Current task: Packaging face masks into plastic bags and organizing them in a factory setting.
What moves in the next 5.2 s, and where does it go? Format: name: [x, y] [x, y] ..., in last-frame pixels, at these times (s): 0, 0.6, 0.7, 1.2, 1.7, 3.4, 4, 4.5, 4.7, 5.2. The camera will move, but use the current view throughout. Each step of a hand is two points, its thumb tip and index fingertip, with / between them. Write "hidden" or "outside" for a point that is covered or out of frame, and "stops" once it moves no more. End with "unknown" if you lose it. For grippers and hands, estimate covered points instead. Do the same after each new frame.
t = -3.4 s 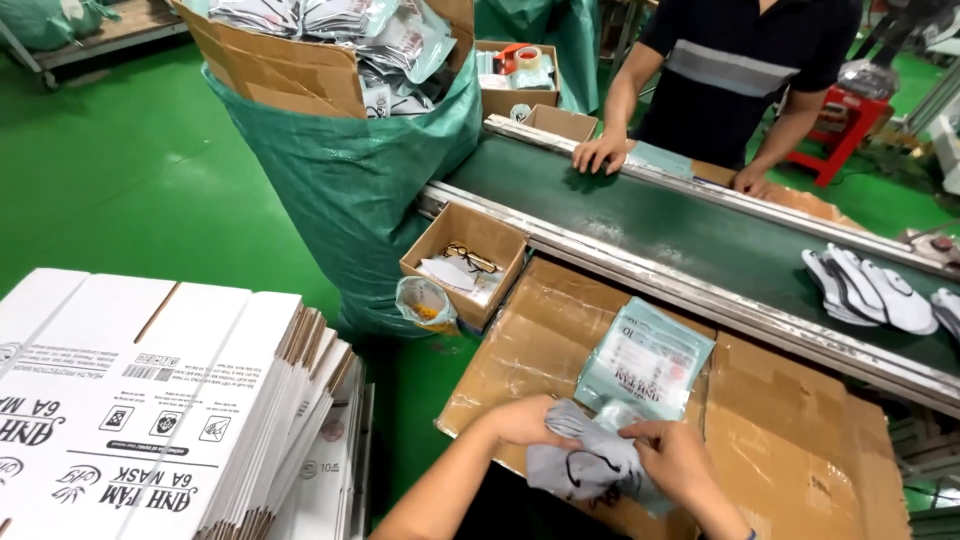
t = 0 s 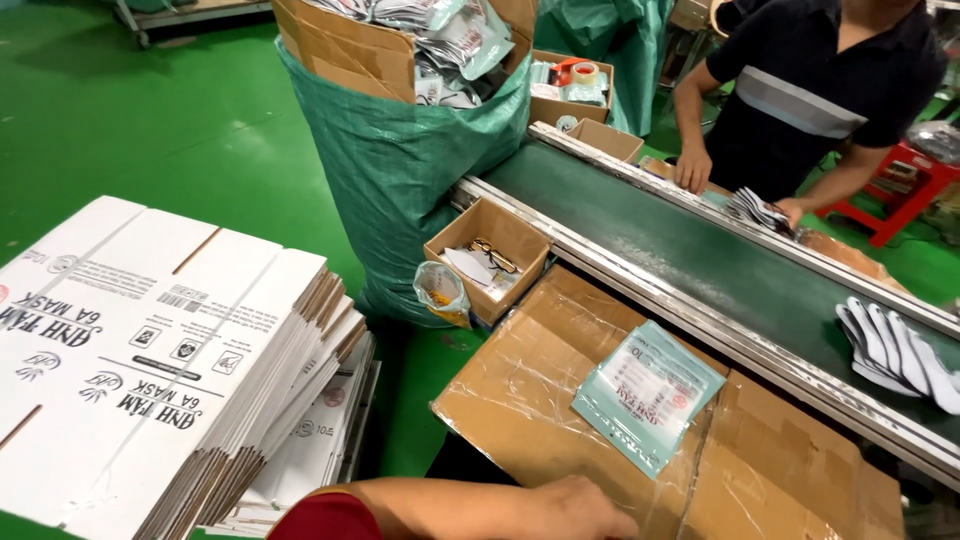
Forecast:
stack of white face masks: hidden outside [625, 532] hidden hidden hidden hidden hidden hidden hidden
teal printed plastic mask bag: hidden outside [643, 515] hidden hidden hidden hidden hidden hidden hidden
stack of white face masks: [897, 351] [897, 351] [897, 351] [897, 351] [897, 351] [616, 449] [631, 486] outside [573, 531] [593, 528]
teal printed plastic mask bag: [648, 393] [648, 393] [648, 393] [648, 393] [648, 393] [648, 393] [648, 393] [648, 393] [678, 446] [656, 408]
left hand: [609, 539]/outside [633, 510]/[634, 481] [610, 440]/[620, 436] [551, 318]/[554, 307] [525, 430]/[526, 413] [587, 473]/[608, 402] [595, 498]/[612, 453] outside outside/[571, 516] [596, 529]/[611, 501]

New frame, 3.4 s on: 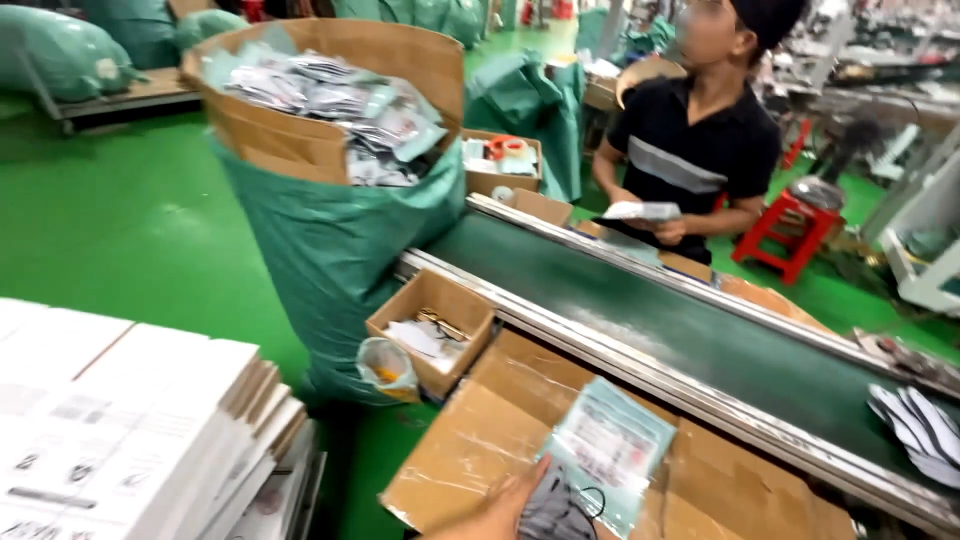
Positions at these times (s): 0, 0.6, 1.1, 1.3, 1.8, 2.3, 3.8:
stack of white face masks: [558, 507] outside outside outside outside outside hidden
teal printed plastic mask bag: [609, 447] [609, 447] [609, 447] [611, 493] [589, 457] [583, 480] outside
left hand: [535, 539]/[548, 459] outside/[561, 514] outside outside outside outside outside

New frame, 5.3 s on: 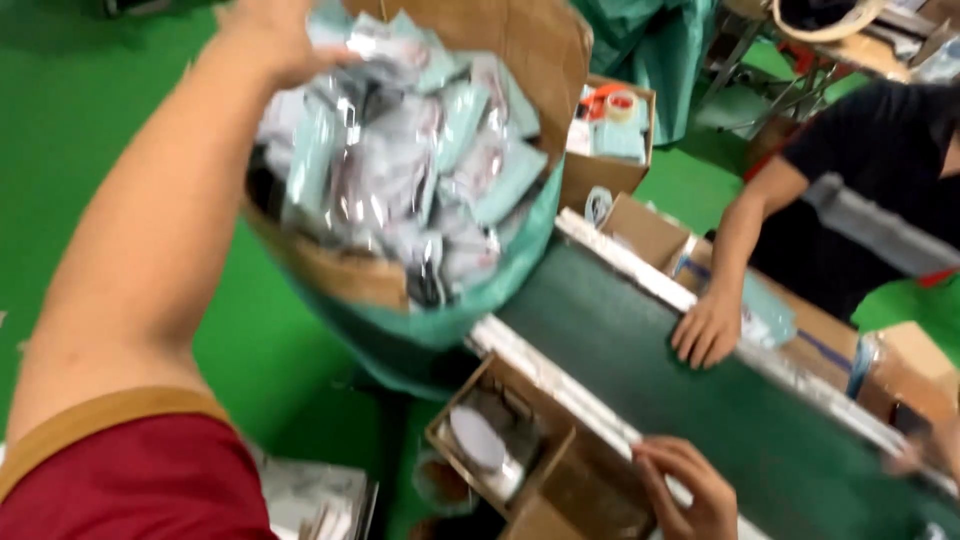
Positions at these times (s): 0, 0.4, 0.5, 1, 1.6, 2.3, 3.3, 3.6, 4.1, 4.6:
green woven sack with cardboard liner: [408, 202] [408, 202] [408, 202] [408, 202] [408, 202] [386, 213] [382, 201] [389, 199] [375, 186] [433, 227]
left hand: [354, 61]/[319, 5] [448, 220]/[434, 164] [444, 208]/[429, 155] [383, 252]/[377, 206] [247, 187]/[227, 196] [263, 186]/[241, 203] [253, 275]/[263, 273] [277, 280]/[275, 275] [268, 297]/[276, 314] unknown
right hand: [650, 463]/[648, 456] [578, 415]/[580, 409] [552, 376]/[558, 351] [459, 257]/[479, 190] [461, 208]/[466, 178] [450, 270]/[465, 267] [493, 320]/[520, 298] [504, 292]/[518, 318] [525, 298]/[528, 320] [687, 466]/[688, 475]

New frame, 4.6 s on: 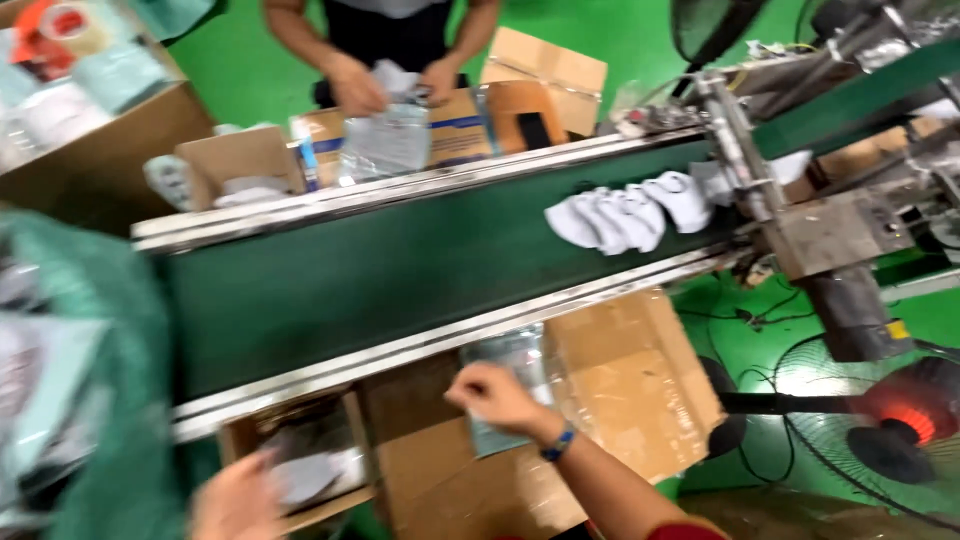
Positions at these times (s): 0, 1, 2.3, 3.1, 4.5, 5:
stack of white face masks: [605, 219] [612, 222] [587, 443] [585, 470] [547, 489] [546, 467]
right hand: [456, 392]/[464, 393] [645, 241]/[646, 230] [621, 461]/[600, 430] [607, 473]/[587, 444] [562, 514]/[555, 475] [551, 448]/[536, 435]

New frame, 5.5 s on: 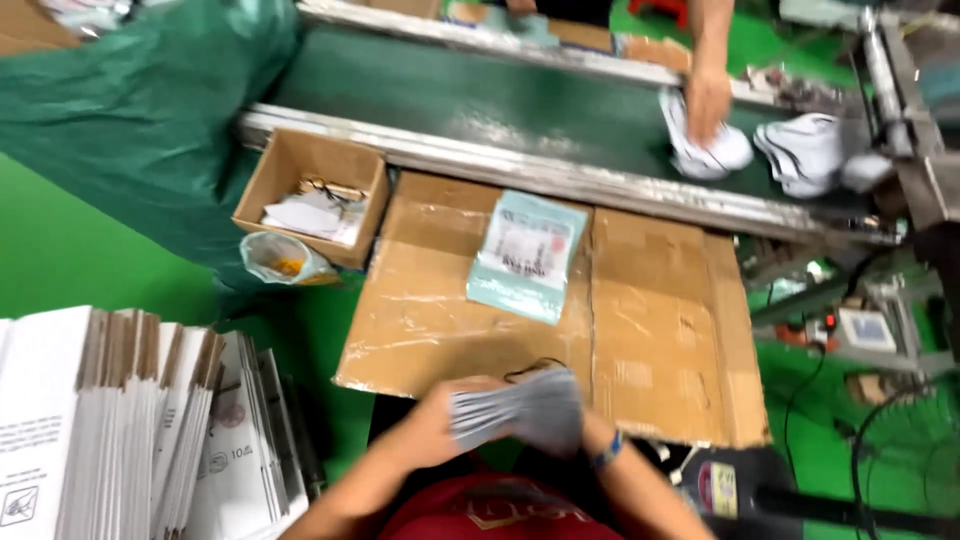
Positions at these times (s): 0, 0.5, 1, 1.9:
stack of white face masks: [518, 411] [498, 401] [494, 397] [494, 338]
teal printed plastic mask bag: [526, 255] [530, 290] [536, 300] [557, 341]
left hand: [497, 433]/[505, 403] [492, 404]/[506, 338] [501, 415]/[505, 358] [493, 334]/[496, 313]
right hand: [531, 362]/[528, 339] [521, 347]/[514, 338] [518, 338]/[523, 327] [493, 352]/[502, 316]

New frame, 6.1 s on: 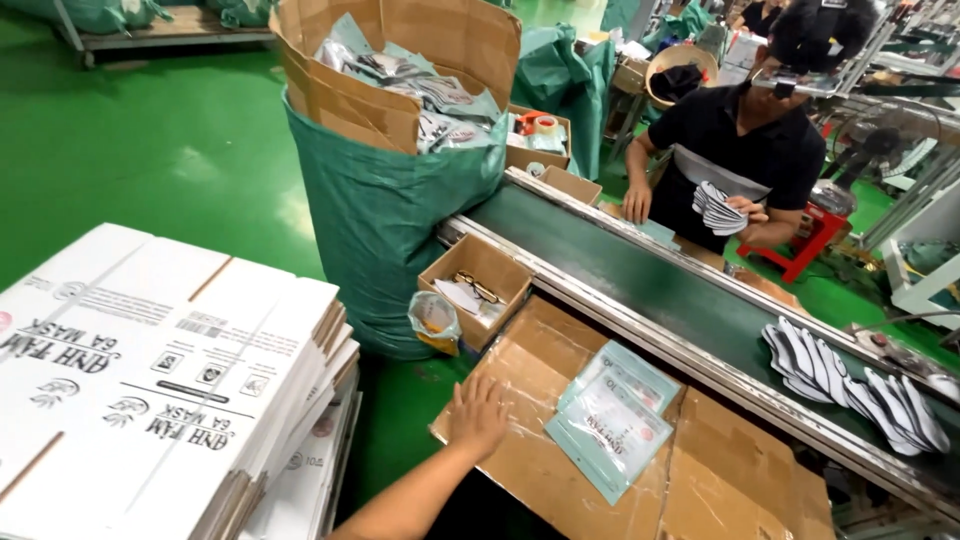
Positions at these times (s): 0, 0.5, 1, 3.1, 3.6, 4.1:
stack of white face masks: [806, 361] [806, 361] [806, 361] [543, 461] [549, 500] [609, 523]
teal printed plastic mask bag: [607, 432] [607, 432] [607, 432] [607, 432] [607, 432] [535, 404]
left hand: [507, 406]/[497, 381] [498, 413]/[491, 389] [479, 426]/[474, 401] [520, 500]/[533, 429] [532, 510]/[543, 463] [561, 529]/[575, 441]

